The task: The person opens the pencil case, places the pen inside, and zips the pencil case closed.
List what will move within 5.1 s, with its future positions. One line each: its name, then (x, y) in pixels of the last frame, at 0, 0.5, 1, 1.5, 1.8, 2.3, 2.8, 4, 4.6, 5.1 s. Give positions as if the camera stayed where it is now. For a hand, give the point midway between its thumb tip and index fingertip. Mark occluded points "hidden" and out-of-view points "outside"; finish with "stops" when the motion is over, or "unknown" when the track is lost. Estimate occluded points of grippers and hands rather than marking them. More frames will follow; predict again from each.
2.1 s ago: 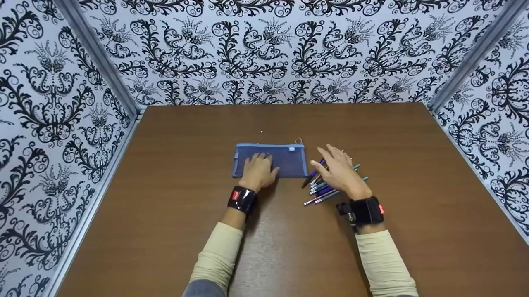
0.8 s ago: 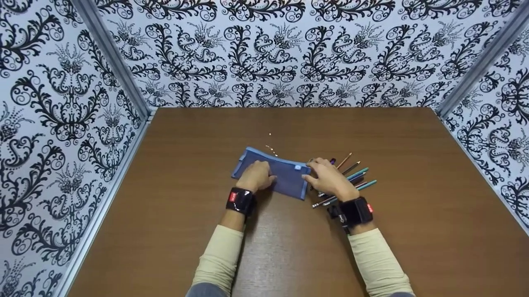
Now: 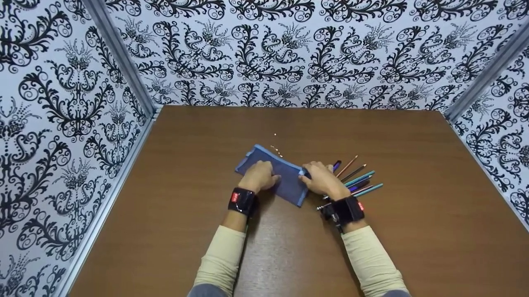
blue mesh pencil case: (274, 176) (273, 175) (270, 176) (266, 177) (264, 178) stops
purple and black pen: (334, 168) (334, 168) (334, 168) (334, 168) (334, 168) (334, 168) (334, 168) (334, 168) (319, 173) (313, 167)
left hand: (277, 181) (278, 179) (279, 166) (273, 160) (271, 164) (273, 171) (268, 168) stops
right hand: (302, 174) (298, 181) (290, 189) (285, 189) (283, 190) (280, 190) (285, 182) (329, 171) (329, 179) (322, 179)

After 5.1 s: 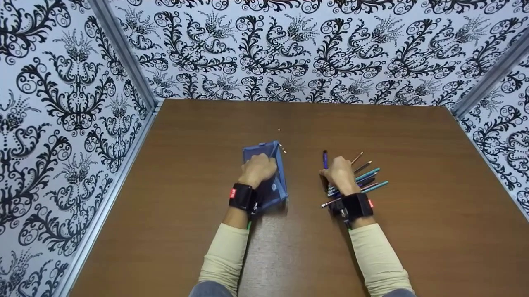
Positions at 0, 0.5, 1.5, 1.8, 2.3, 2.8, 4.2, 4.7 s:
blue mesh pencil case: (266, 177) (267, 176) (270, 175) (271, 176) (273, 175) (275, 176) (282, 175) (284, 176)
purple and black pen: (326, 167) (320, 167) (318, 162) (319, 160) (321, 157) (322, 155) (316, 156) (314, 158)
left hand: (272, 164) (272, 164) (274, 162) (276, 164) (277, 162) (280, 164) (287, 166) (289, 166)
right hand: (327, 175) (322, 176) (319, 169) (321, 166) (322, 162) (323, 160) (316, 161) (314, 163)

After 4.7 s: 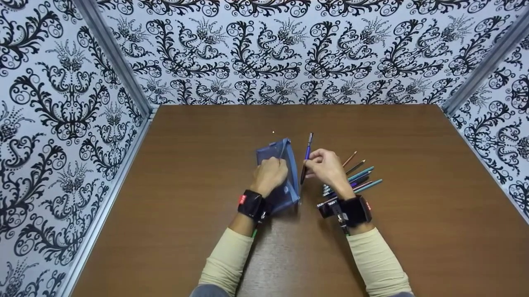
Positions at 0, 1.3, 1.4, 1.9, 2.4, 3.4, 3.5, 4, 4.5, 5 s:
right hand: (308, 164) (303, 169) (303, 169) (301, 171) (300, 172) (306, 169) (308, 169) (317, 173) (323, 181) (329, 191)

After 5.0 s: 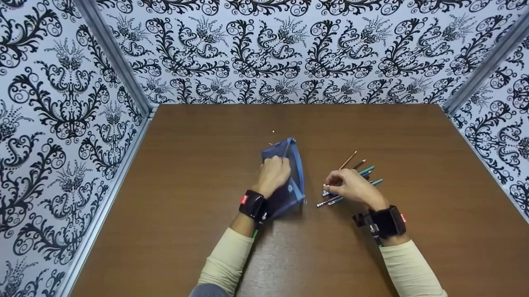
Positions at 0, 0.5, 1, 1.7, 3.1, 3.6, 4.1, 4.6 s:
teal pencil with white eraser: (342, 198) (342, 198) (342, 198) (352, 194) (353, 193) stops
right hand: (329, 190) (338, 197) (348, 198) (356, 197) stops

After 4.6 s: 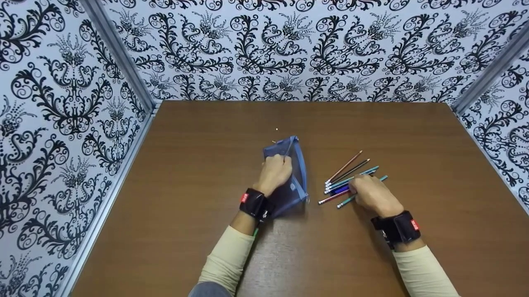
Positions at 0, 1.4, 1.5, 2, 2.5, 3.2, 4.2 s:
teal pencil with white eraser: (361, 192) (360, 173) (360, 172) (355, 167) (348, 158) (339, 159) (331, 155)
right hand: (361, 196) (363, 177) (363, 176) (357, 170) (351, 160) (343, 158) (335, 150)

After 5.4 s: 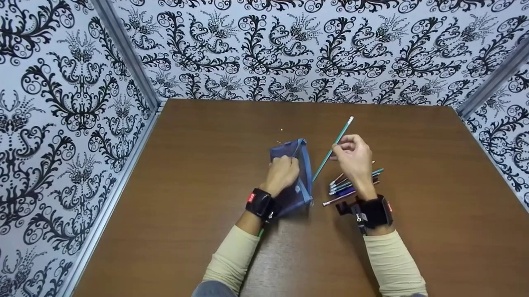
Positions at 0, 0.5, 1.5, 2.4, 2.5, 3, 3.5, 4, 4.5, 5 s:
teal pencil with white eraser: (332, 149) (326, 152) (314, 159) (309, 163) (309, 163) (308, 164) (306, 165) (304, 166) stops
right hand: (338, 146) (331, 149) (318, 158) (313, 163) (312, 163) (311, 164) (309, 165) stops

